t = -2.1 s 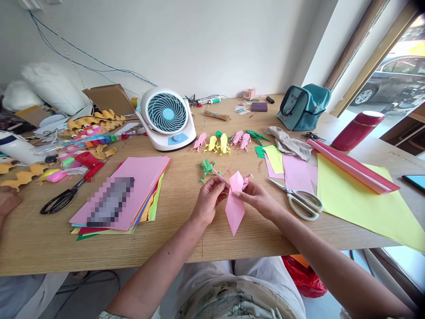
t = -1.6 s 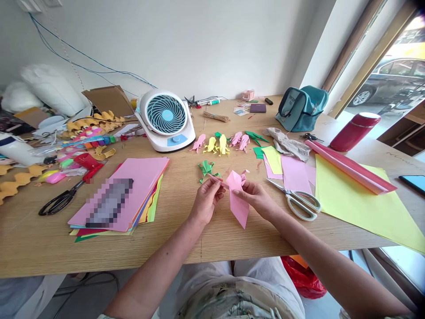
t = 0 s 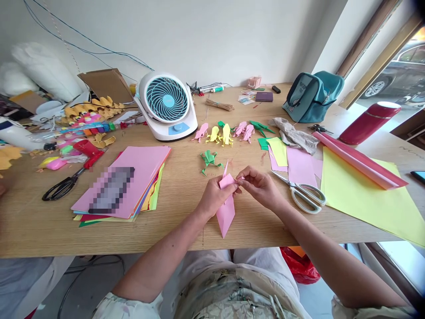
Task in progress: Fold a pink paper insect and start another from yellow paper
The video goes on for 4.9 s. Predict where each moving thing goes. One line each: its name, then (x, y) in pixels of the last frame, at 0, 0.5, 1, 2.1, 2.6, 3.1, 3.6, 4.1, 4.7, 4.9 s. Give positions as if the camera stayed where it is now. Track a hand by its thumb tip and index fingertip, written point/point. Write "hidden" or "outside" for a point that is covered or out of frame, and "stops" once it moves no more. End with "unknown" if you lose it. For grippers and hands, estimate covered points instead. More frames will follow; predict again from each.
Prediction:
pink origami insect: (226, 203) (224, 204) (221, 205) (223, 203) (223, 199) (227, 200) (227, 201) (227, 202) (229, 202) (234, 199)
left hand: (242, 185)/(238, 188) (239, 186)/(236, 192) (239, 188)/(237, 189) (241, 186)/(237, 188) (233, 177)/(230, 178) (237, 178)/(235, 180) (237, 178)/(236, 181) (237, 179)/(236, 183) (240, 180)/(239, 182) (241, 182)/(240, 179)
right hand: (238, 180)/(239, 183) (240, 183)/(240, 187) (242, 190)/(238, 191) (240, 186)/(242, 190) (243, 178)/(243, 178) (240, 179)/(237, 180) (242, 179)/(238, 181) (241, 179)/(240, 185) (243, 179)/(245, 187) (246, 176)/(247, 183)

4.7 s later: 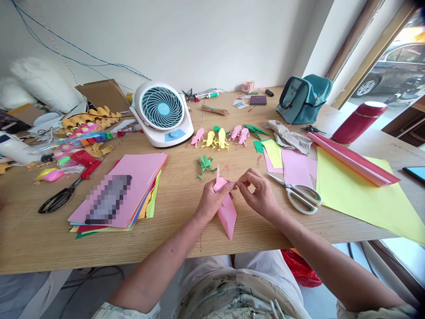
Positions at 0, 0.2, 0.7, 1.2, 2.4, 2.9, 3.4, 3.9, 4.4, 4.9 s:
pink origami insect: (226, 206) (230, 203) (229, 197) (234, 194) (241, 197) (236, 189) (234, 185) (236, 188) (234, 192) (232, 192)
left hand: (236, 184)/(235, 186) (236, 186)/(236, 183) (233, 183)/(229, 178) (232, 182)/(231, 178) (231, 183)/(230, 181) (230, 182)/(229, 178) (232, 186)/(230, 185) (235, 187)/(235, 182) (230, 188)/(236, 186) (227, 181)/(219, 170)
right hand: (239, 183)/(241, 191) (241, 180)/(243, 187) (235, 181)/(232, 184) (232, 187)/(233, 187) (235, 188)/(232, 189) (231, 190)/(232, 184) (234, 189)/(238, 186) (247, 187)/(243, 189) (243, 190)/(239, 193) (242, 190)/(238, 194)

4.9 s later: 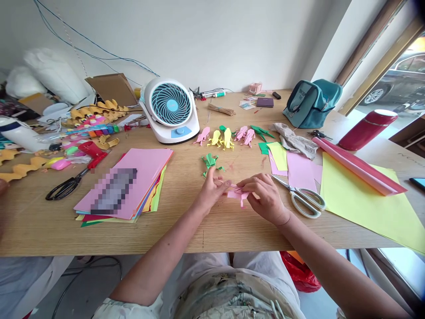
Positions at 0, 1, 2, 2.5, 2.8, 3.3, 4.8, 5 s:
pink origami insect: (236, 191) (243, 184) (249, 184) (248, 194) (244, 200) (244, 201) (250, 192) (250, 191)
left hand: (232, 180)/(225, 169) (235, 189)/(235, 187) (229, 173)/(232, 167) (248, 179)/(248, 179) (244, 183)/(244, 181) (243, 182)/(245, 175) (235, 187)/(236, 184) (236, 187)/(236, 184)
right hand: (247, 190)/(243, 193) (236, 189)/(246, 194) (238, 183)/(242, 185) (236, 194)/(237, 192) (231, 199)/(231, 196) (232, 199)/(233, 197) (239, 188)/(240, 187) (239, 185)/(240, 187)

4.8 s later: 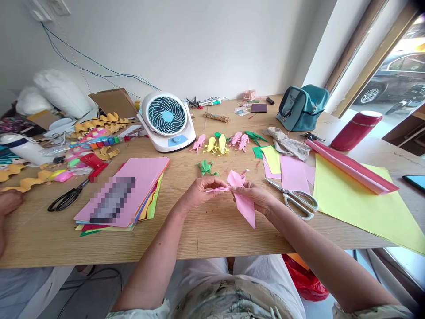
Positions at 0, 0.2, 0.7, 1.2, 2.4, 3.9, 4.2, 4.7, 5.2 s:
pink origami insect: (241, 196) (241, 195) (240, 195) (240, 193) (236, 192) (235, 190) (232, 189) (228, 191) (228, 190)
left hand: (226, 191)/(228, 189) (227, 192)/(228, 189) (227, 192)/(228, 188) (229, 187)/(223, 190) (225, 181)/(220, 188) (233, 185)/(232, 183) (229, 181)/(229, 180) (227, 180)/(221, 181) (228, 180)/(222, 181)
right hand: (230, 193)/(232, 191) (230, 190)/(232, 191) (230, 193)/(233, 191) (231, 187)/(233, 190) (227, 192)/(234, 194) (226, 187)/(230, 183) (232, 182)/(231, 182) (235, 179)/(234, 180) (234, 178)/(235, 182)

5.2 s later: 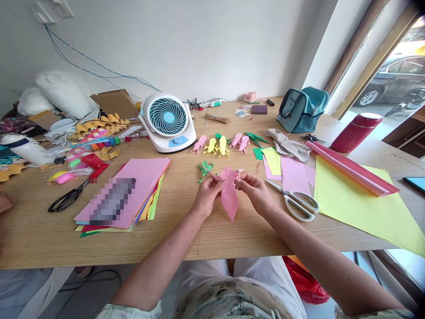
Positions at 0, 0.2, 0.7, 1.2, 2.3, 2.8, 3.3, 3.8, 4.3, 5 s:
left hand: (229, 181)/(223, 182) (229, 181)/(223, 182) (227, 182)/(229, 180) (229, 184)/(230, 184) (234, 187)/(230, 189) (226, 180)/(223, 186) (233, 187)/(228, 186) (234, 187)/(223, 190) (234, 187)/(223, 188) (235, 187)/(232, 187)
right hand: (235, 180)/(236, 184) (236, 179)/(236, 184) (235, 179)/(232, 180) (232, 184)/(229, 185) (233, 182)/(238, 175) (233, 185)/(235, 180) (233, 184)/(234, 180) (232, 184)/(235, 180) (232, 183)/(235, 182) (232, 184)/(234, 184)

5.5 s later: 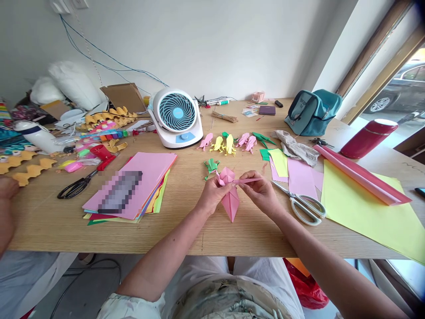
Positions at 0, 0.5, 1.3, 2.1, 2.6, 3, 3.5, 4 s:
pink origami insect: (229, 192) (228, 193) (219, 193) (224, 194) (232, 185) (229, 189) stops
left hand: (238, 183)/(230, 184) (239, 183)/(232, 182) (235, 184)/(227, 183) (240, 192)/(229, 188) (241, 192)/(228, 195) (241, 189)/(232, 189) (244, 193)/(232, 193) (244, 193)/(231, 194)
right hand: (241, 184)/(241, 182) (241, 185)/(239, 184) (245, 196)/(239, 195) (242, 194)/(242, 196) (239, 184)/(245, 188) (240, 186)/(242, 188) (243, 191)/(245, 193) (241, 188)/(246, 191)

